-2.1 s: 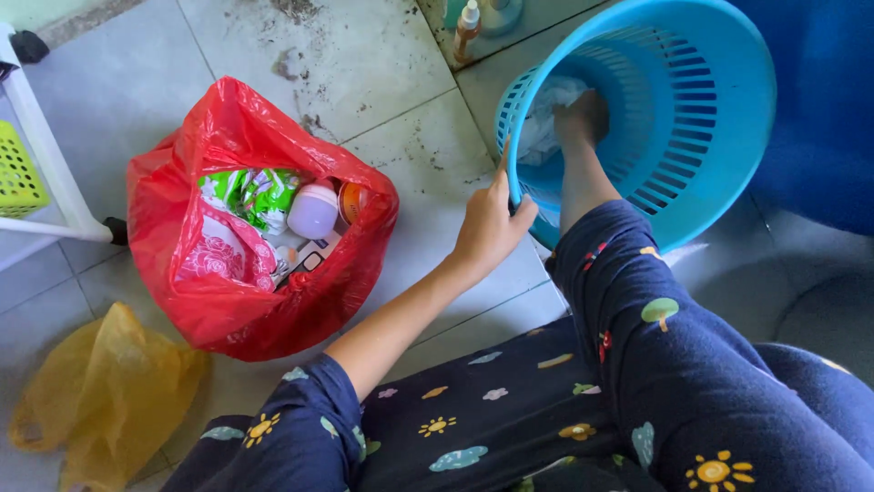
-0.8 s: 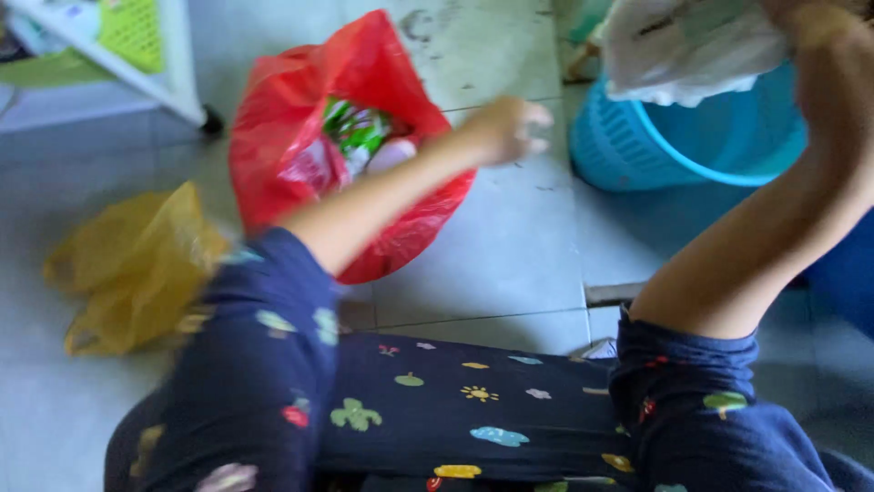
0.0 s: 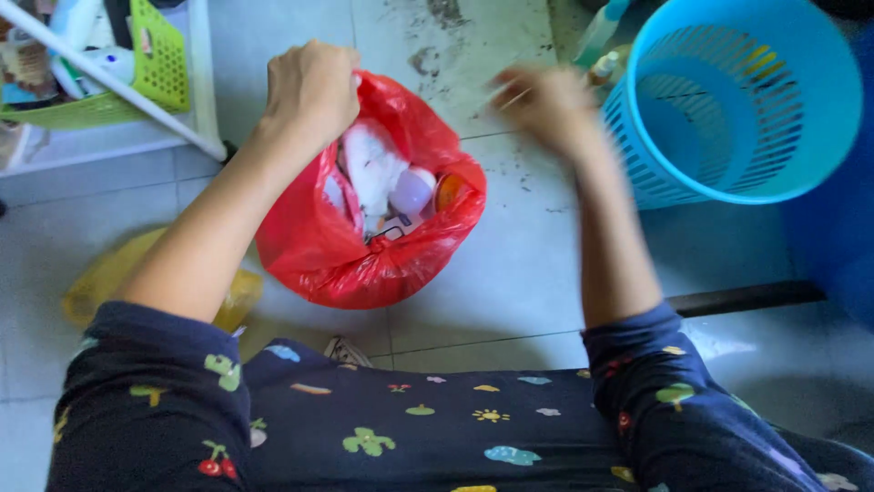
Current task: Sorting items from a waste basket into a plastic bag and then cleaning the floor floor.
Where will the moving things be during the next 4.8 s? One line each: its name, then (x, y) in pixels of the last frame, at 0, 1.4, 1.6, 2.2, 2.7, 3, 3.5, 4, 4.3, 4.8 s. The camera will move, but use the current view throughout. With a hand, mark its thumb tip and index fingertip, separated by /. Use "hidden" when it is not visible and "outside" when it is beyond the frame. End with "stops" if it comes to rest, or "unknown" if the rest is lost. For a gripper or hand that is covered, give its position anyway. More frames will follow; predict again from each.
blue plastic waste basket: (731, 107) (677, 157) (751, 170) (675, 158) (716, 177) (724, 189) (744, 175) (676, 138) (674, 129) (622, 68)
left hand: (345, 77)/(347, 74) (365, 149)/(370, 143) (362, 151)/(370, 146) (369, 146)/(380, 139) (358, 141)/(364, 137) (362, 141)/(363, 138) (353, 128)/(362, 122) (353, 119)/(373, 110) (366, 173)/(377, 165) (474, 121)/(446, 153)
right hand: (501, 107)/(504, 83) (742, 223)/(726, 208) (767, 223)/(748, 203) (736, 208)/(720, 195) (853, 149)/(857, 162) (654, 169)/(673, 167) (652, 170)/(660, 166) (552, 210)/(548, 211) (564, 207)/(550, 195) (600, 175)/(595, 180)

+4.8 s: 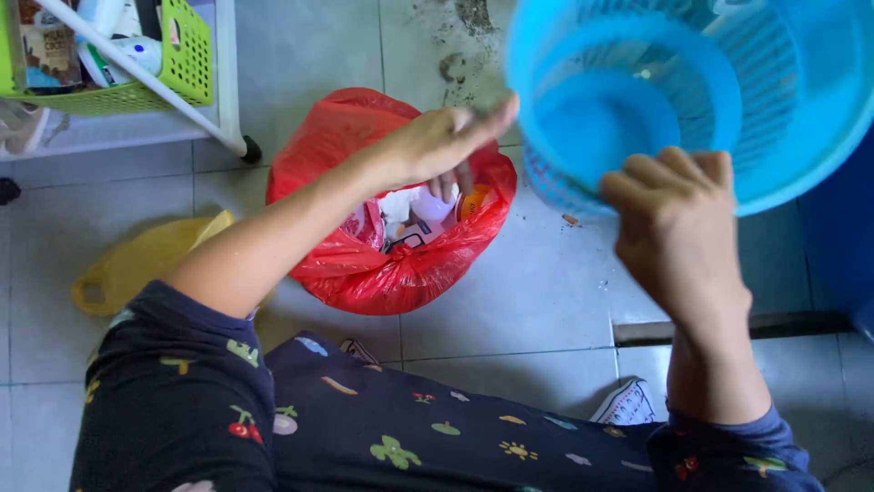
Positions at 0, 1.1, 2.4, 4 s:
blue plastic waste basket: (669, 102) (345, 61) (342, 5) (342, 5)
red plastic bag: (389, 208) (389, 208) (389, 212) (312, 149)
left hand: (505, 139)/(470, 166) (339, 55)/(338, 56) (415, 242)/(406, 203) (233, 86)/(244, 89)
right hand: (629, 200)/(625, 205) (497, 252)/(510, 186) (433, 219)/(431, 206) (534, 174)/(552, 120)

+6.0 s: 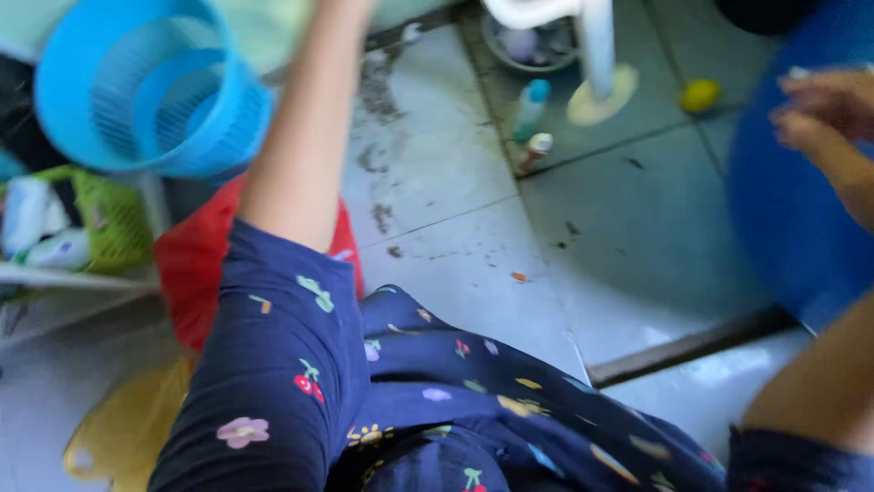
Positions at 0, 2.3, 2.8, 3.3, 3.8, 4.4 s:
teal bottle with blue cap: (530, 109) (530, 109) (530, 109) (526, 125) (613, 177) (590, 185)
brown spray bottle with white cap: (533, 153) (533, 153) (529, 154) (560, 191) (644, 222) (644, 215)
right hand: (785, 124)/(786, 88) (506, 200)/(507, 182) (530, 170)/(537, 128) (573, 193)/(575, 183) (651, 222)/(664, 211) (595, 183)/(604, 159)

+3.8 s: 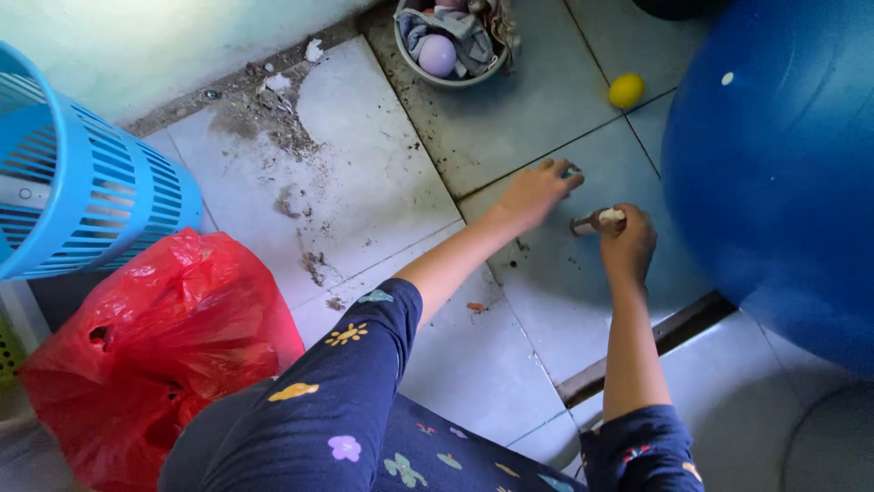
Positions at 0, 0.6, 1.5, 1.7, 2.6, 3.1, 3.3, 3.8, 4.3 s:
teal bottle with blue cap: (560, 180) (539, 193) (594, 179) stops
grey bowl with rags and balls: (453, 38) (454, 43) (543, 130) stops
grey cloth: (468, 38) (468, 38) (546, 114) (577, 87) (592, 72) (555, 98) stops
dirty beige rag: (503, 25) (503, 25) (503, 25) (503, 25) (503, 25) (575, 152) (619, 105) (538, 269) (448, 373)
left hand: (560, 192)/(577, 175) (467, 122)/(463, 84) (488, 193)/(492, 152) (472, 180)/(473, 142) (346, 228)/(356, 188) (305, 229)/(307, 193) (289, 228)/(292, 194) (283, 234)/(288, 198) (283, 244)/(291, 216)
right hand: (604, 221)/(615, 208) (543, 190)/(550, 164) (546, 141)/(556, 123) (629, 65)/(638, 37) (625, 51)/(630, 40) (580, 125)/(592, 124) (654, 84)/(654, 75) (580, 236)/(572, 208) (487, 372)/(457, 366)

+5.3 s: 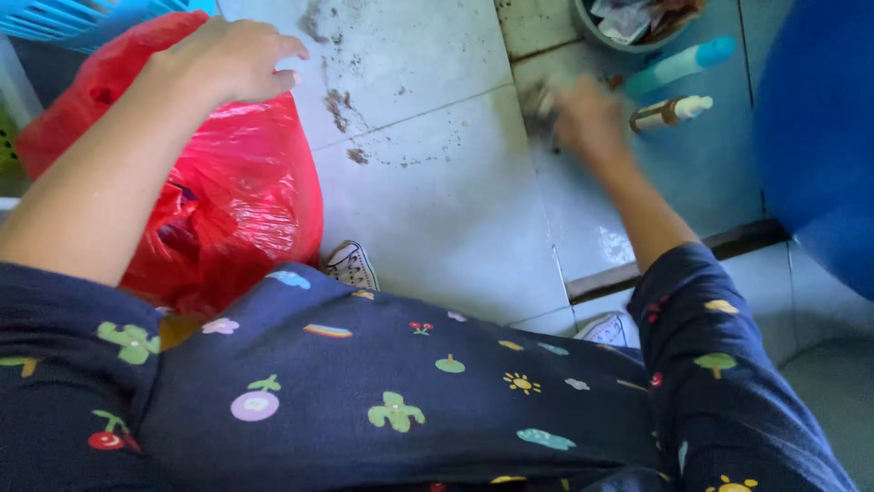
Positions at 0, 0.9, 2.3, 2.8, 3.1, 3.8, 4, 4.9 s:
red plastic bag: (205, 178) (205, 178) (205, 178) (177, 181) (174, 175) (184, 177) (187, 177) (194, 194)
dirty beige rag: (544, 107) (520, 23) hidden (336, 164) outside outside outside outside
left hand: (294, 78)/(304, 51) (287, 58)/(296, 34) (260, 107)/(260, 64) (252, 104)/(242, 89) (257, 78)/(246, 75) (272, 65)/(259, 62) (273, 63)/(261, 58) (358, 128)/(335, 82)
right hand: (562, 123)/(559, 109) (526, 67)/(528, 69) unknown

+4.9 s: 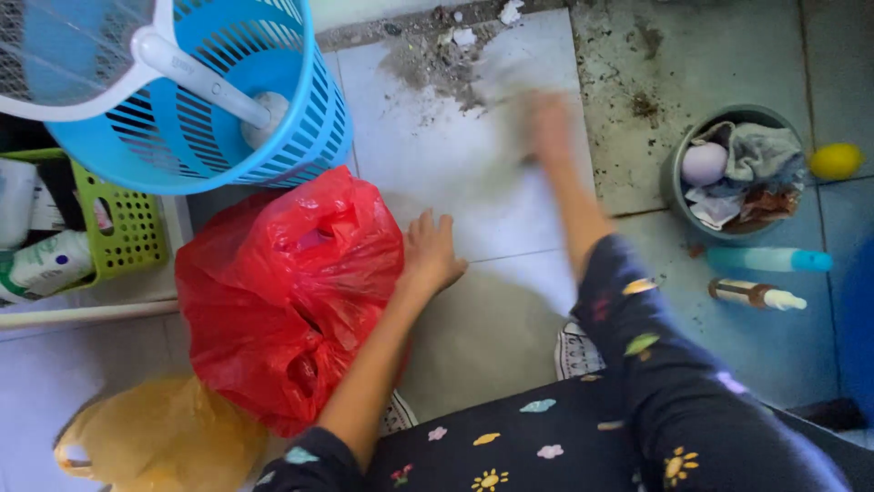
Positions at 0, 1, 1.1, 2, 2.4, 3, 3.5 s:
dirty beige rag: (519, 126) (459, 105) (499, 99) (485, 11) (335, 47) (394, 17) outside
left hand: (457, 262)/(444, 219) (473, 282)/(410, 214) stops
right hand: (530, 123)/(533, 104) (470, 105)/(464, 92) (512, 91)/(510, 73) (480, 38)/outside (343, 73)/(339, 62) (412, 33)/(410, 23) (562, 18)/(561, 1)

